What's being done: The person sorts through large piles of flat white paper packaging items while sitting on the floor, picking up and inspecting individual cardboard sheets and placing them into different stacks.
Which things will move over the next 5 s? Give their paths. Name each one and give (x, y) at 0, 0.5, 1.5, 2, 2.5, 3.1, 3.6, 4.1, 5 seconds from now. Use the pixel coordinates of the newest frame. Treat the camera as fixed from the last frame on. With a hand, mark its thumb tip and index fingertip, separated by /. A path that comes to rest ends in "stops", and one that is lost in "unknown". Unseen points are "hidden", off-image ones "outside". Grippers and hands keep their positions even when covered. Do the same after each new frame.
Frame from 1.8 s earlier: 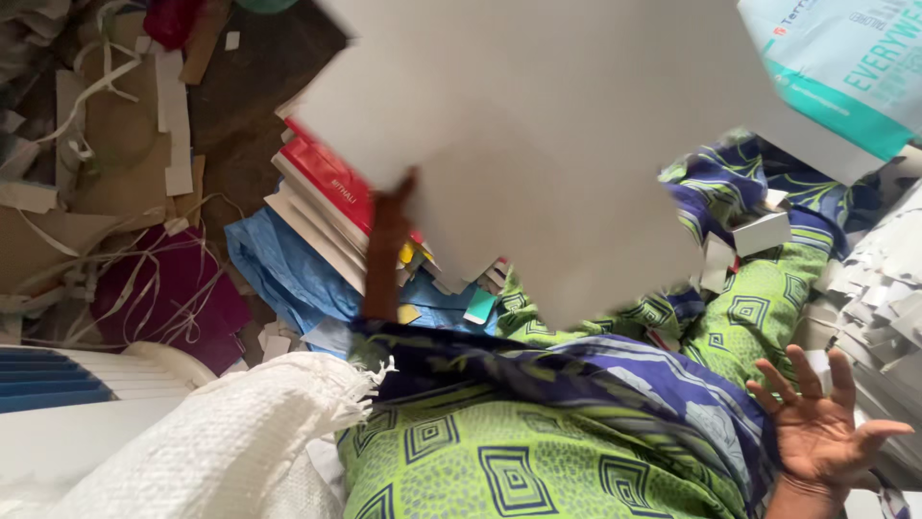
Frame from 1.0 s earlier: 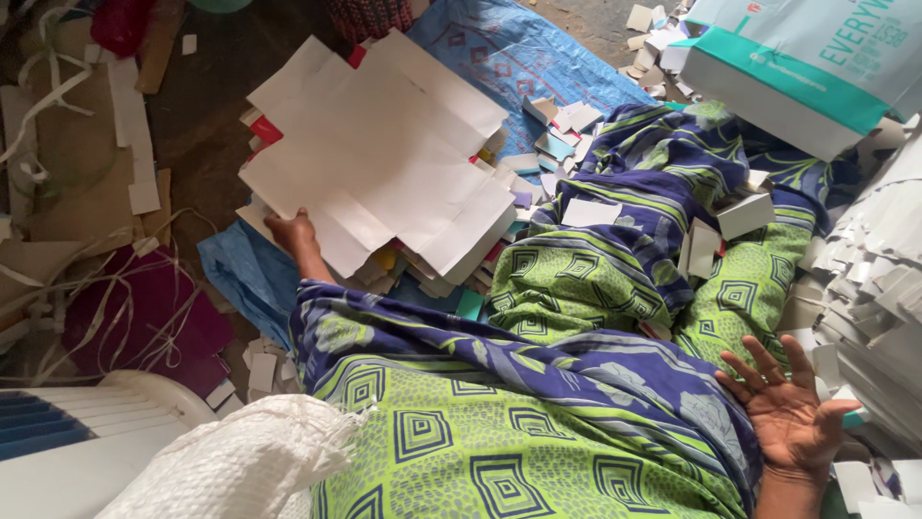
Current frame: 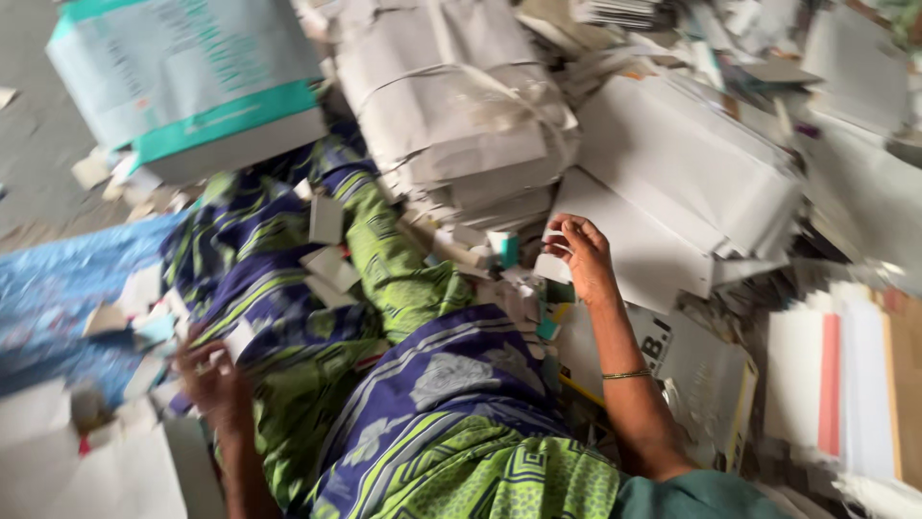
white flattened box with flaps: (670, 190) (670, 190) (664, 264) (736, 219) (608, 209) (604, 212) (625, 189) (627, 104) (620, 119)
left hand: (226, 352)/(205, 336) (372, 311)/(374, 297) (382, 316)/(384, 303) (375, 311)/(381, 299) (461, 264)/(417, 211) (503, 235)/(436, 183) (453, 233)/(457, 206) (431, 205)/(393, 172) (433, 244)/(434, 226)
right hand: (574, 228)/(565, 222) (632, 225)/(676, 183) (608, 276)/(608, 275) (758, 222)/(755, 234) (743, 233)/(746, 243) (692, 254)/(706, 242) (715, 222)/(731, 211) (722, 189)/(743, 178) (707, 207)/(715, 179)

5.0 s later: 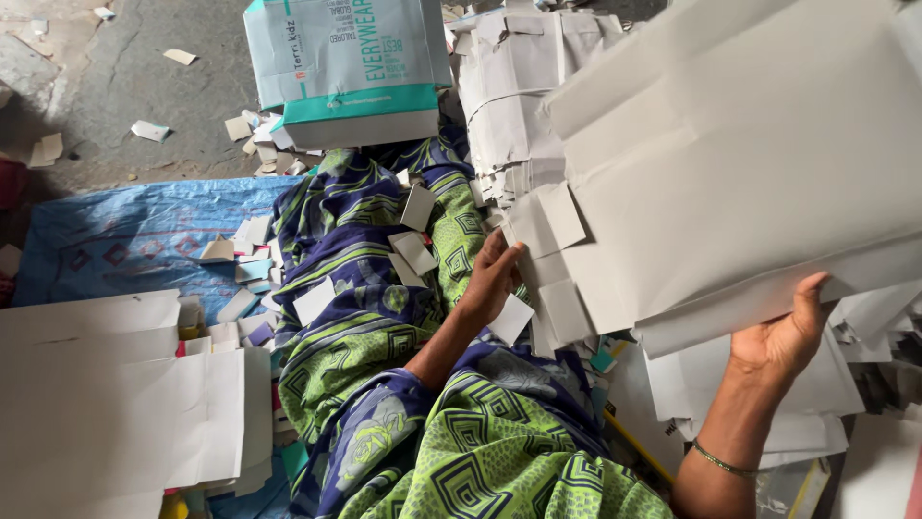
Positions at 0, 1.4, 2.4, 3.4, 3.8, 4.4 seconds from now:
white flattened box with flaps: (735, 173) (669, 169) (757, 224) (662, 255) (596, 264) (579, 268)
left hand: (517, 247)/(521, 231) (527, 258)/(503, 195) (526, 232)/(506, 177) (520, 231)/(526, 206) (477, 234)/(480, 216) (459, 231)/(462, 216)
right hand: (815, 275)/(831, 251) (724, 278)/(720, 254) (845, 304)/(860, 305) (786, 294)/(811, 283) (765, 254)/(794, 217) (723, 283)/(778, 221)

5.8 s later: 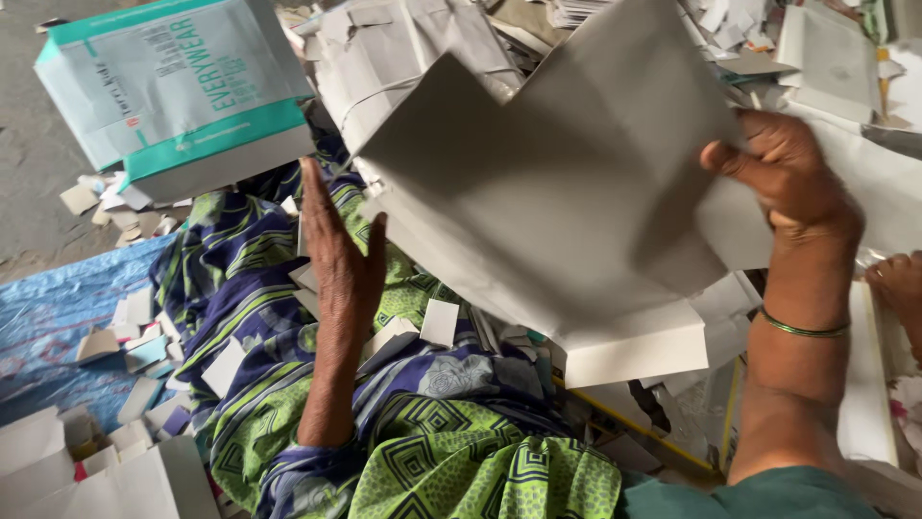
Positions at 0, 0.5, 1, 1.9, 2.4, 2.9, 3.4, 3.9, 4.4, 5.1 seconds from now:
white flattened box with flaps: (562, 202) (543, 151) (424, 266) (420, 274) (419, 274) (419, 274) (428, 270) (447, 235) (565, 42) (326, 217)
left hand: (380, 218)/(305, 166) (381, 247)/(364, 224) (315, 363)/(311, 325) (297, 338)/(301, 324) (293, 340)/(293, 324) (292, 340)/(291, 323) (290, 342)/(292, 320) (287, 321)/(283, 293) (350, 273)/(346, 250) (435, 328)/(349, 251)
right hand: (710, 159)/(699, 134) (725, 121)/(728, 129) (524, 278)/(542, 264) (527, 288)/(522, 286) (524, 287)/(507, 297) (527, 285)/(508, 297) (538, 278)/(536, 267) (594, 279)/(571, 231) (649, 159)/(671, 138) (491, 255)/(485, 224)

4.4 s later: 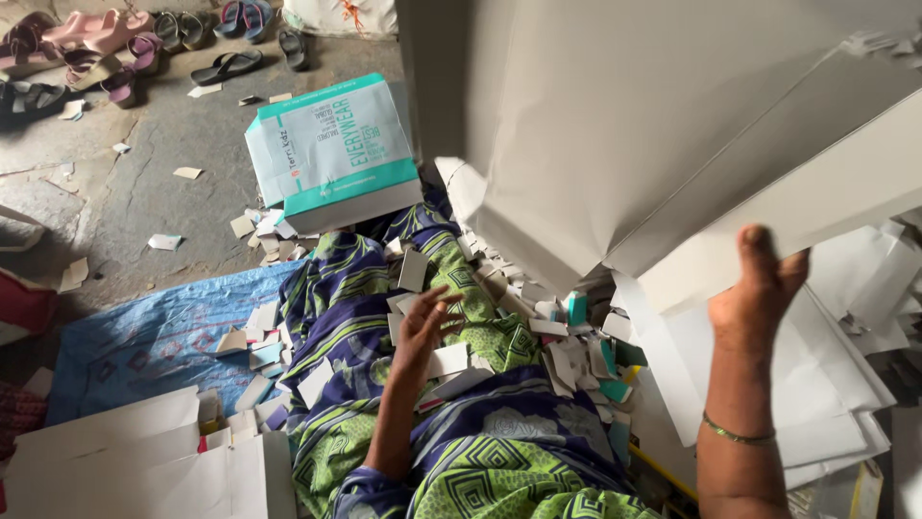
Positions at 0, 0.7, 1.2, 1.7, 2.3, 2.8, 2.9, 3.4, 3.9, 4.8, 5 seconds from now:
white flattened box with flaps: (663, 115) (434, 249) (449, 255) (474, 264) (407, 370) (467, 323) (478, 315) (505, 280) (548, 202) (580, 171) (581, 168)
left hand: (441, 303)/(441, 284) (511, 360)/(446, 280) (350, 361)/(348, 350) (302, 316)/(298, 300) (230, 205)/(286, 204) (356, 345)/(362, 270) (367, 324)/(375, 253) (372, 216)/(404, 179) (366, 174)/(328, 109) (470, 316)/(472, 304) (459, 319)/(460, 317)
right hand: (747, 226)/(773, 208) (572, 302)/(569, 272) (531, 360)/(534, 332) (639, 308)/(604, 272) (622, 314)/(601, 302) (630, 291)/(615, 276) (633, 282)/(625, 272) (644, 294)/(644, 281) (672, 257)/(682, 241) (662, 239)/(661, 242) (660, 239)/(666, 239)

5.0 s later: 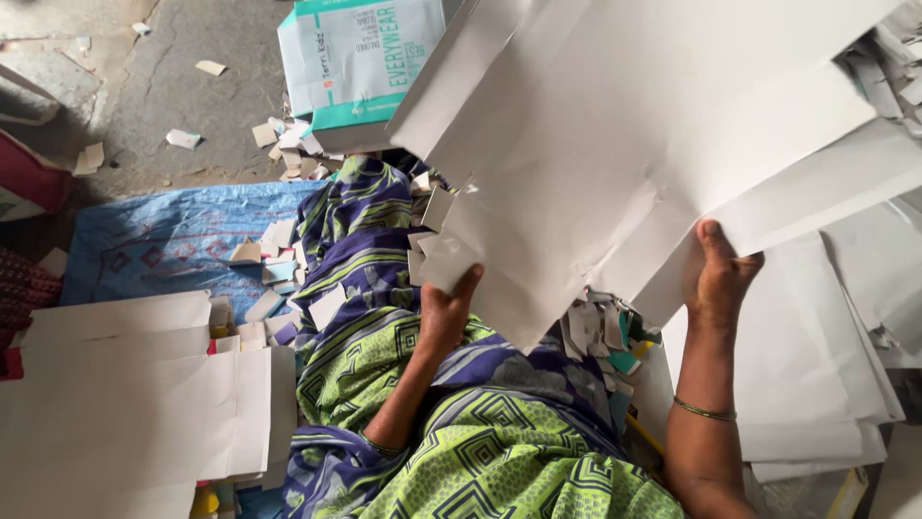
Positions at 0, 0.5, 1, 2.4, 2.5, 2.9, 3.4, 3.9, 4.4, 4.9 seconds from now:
white flattened box with flaps: (634, 130) (594, 107) (266, 189) (140, 405) (156, 389) (156, 389) (156, 389) (156, 389) (156, 389) hidden
white flattened box with flaps: (785, 332) (785, 332) (785, 332) (785, 332) (785, 332) (785, 332) (785, 332) (785, 332) (795, 305) outside
left hand: (478, 271)/(478, 268) (434, 275)/(437, 267) (215, 372)/(213, 356) (258, 402)/(276, 370) (257, 399)/(275, 363) (239, 369)/(244, 345) (341, 279)/(352, 266) (406, 305)/(414, 291) stops
right hand: (706, 222)/(713, 223) (664, 226)/(672, 200) (587, 259)/(578, 225) (605, 267)/(597, 238) (606, 269)/(597, 240) (593, 261)/(585, 223) (708, 255)/(730, 233) (638, 355)/(682, 306) (660, 339)/(695, 301) (866, 324)/(880, 306)

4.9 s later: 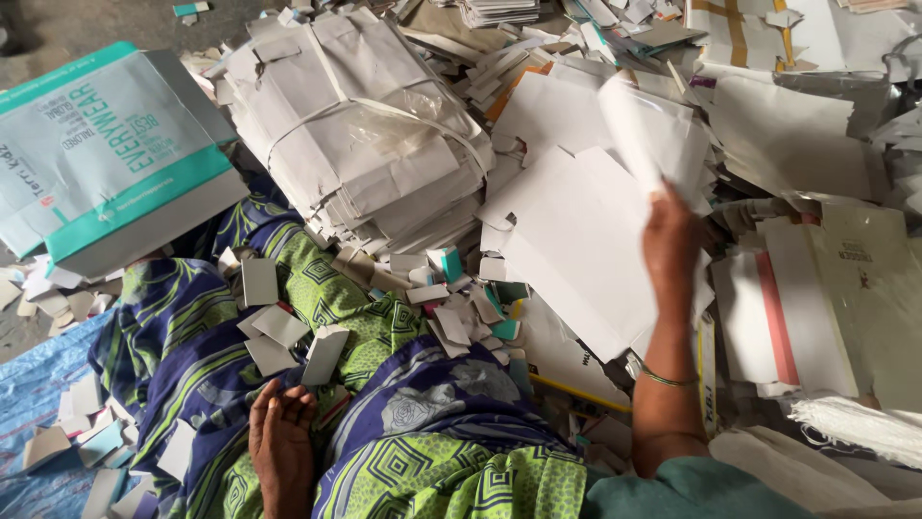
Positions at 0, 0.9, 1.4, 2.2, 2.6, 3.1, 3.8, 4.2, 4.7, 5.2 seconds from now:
white flattened box with flaps: (641, 144) (407, 233) (386, 277) (512, 195) (508, 227) (441, 255) (555, 133) (540, 121) (471, 145) (455, 164)
left hand: (274, 404)/(277, 383) (364, 318)/(279, 263) (324, 321)/(283, 299) (371, 278)/(382, 266) (360, 278)/(367, 266) (400, 291)/(304, 245) (279, 291)/(245, 272) (354, 269)/(302, 237) (331, 278)/(318, 248) (234, 317)/(241, 269)
right hand: (655, 204)/(657, 185) (552, 297)/(546, 280) (529, 300)/(523, 288) (626, 184)/(629, 173) (620, 222)/(622, 207) (574, 279)/(572, 270) (644, 201)/(645, 228) (612, 207)/(630, 186) (593, 203)/(596, 172) (593, 211)/(594, 186)

